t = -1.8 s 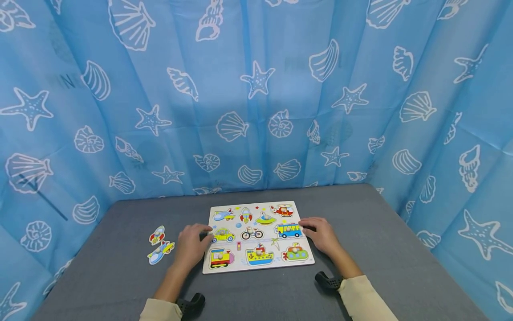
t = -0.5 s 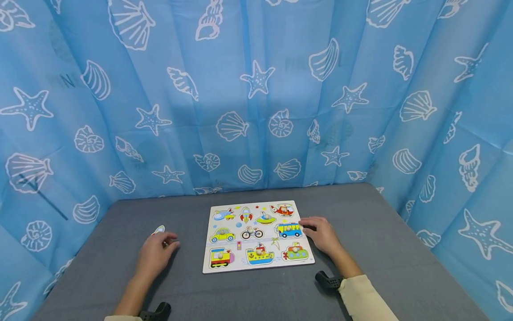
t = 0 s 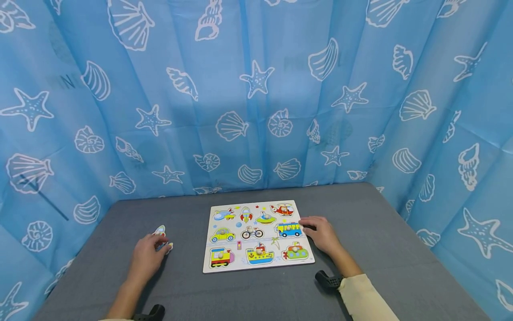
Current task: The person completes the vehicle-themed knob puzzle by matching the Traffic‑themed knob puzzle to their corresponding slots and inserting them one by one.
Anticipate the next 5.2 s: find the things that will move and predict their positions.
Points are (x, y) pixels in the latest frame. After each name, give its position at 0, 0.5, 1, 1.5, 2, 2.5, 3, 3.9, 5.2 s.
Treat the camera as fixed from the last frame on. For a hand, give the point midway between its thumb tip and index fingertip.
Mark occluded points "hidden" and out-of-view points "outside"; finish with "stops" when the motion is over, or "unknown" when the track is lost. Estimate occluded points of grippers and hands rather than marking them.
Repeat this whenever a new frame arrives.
airplane puzzle piece: (162, 251) (161, 252) (161, 251) (162, 251) (168, 247) (180, 238) (192, 229) (217, 220) (223, 216)
left hand: (174, 244) (164, 251) (163, 253) (162, 254) (169, 248) (182, 239) (196, 229) (214, 220) (223, 216)

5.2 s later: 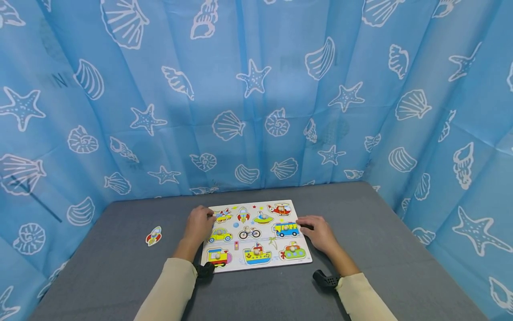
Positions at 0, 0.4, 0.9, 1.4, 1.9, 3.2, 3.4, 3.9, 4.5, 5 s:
left hand: (220, 216) (222, 214) (224, 213) (225, 213) (221, 213) (192, 227) (185, 229) (171, 234) (158, 237) (159, 236)

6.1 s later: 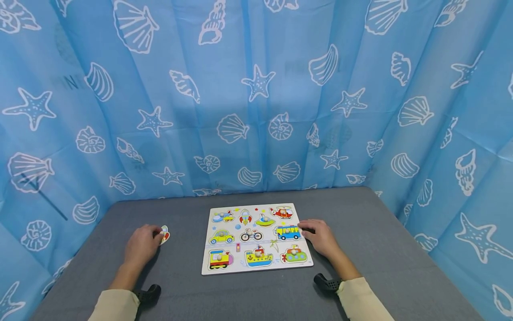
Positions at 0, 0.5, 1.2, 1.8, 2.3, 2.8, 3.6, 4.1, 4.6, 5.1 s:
rocket puzzle piece: (163, 235) (171, 234) (191, 228) (210, 226) (220, 227) (229, 224) (241, 222) (245, 218) stops
left hand: (166, 235) (173, 234) (194, 226) (214, 223) (224, 224) (233, 222) (246, 220) stops

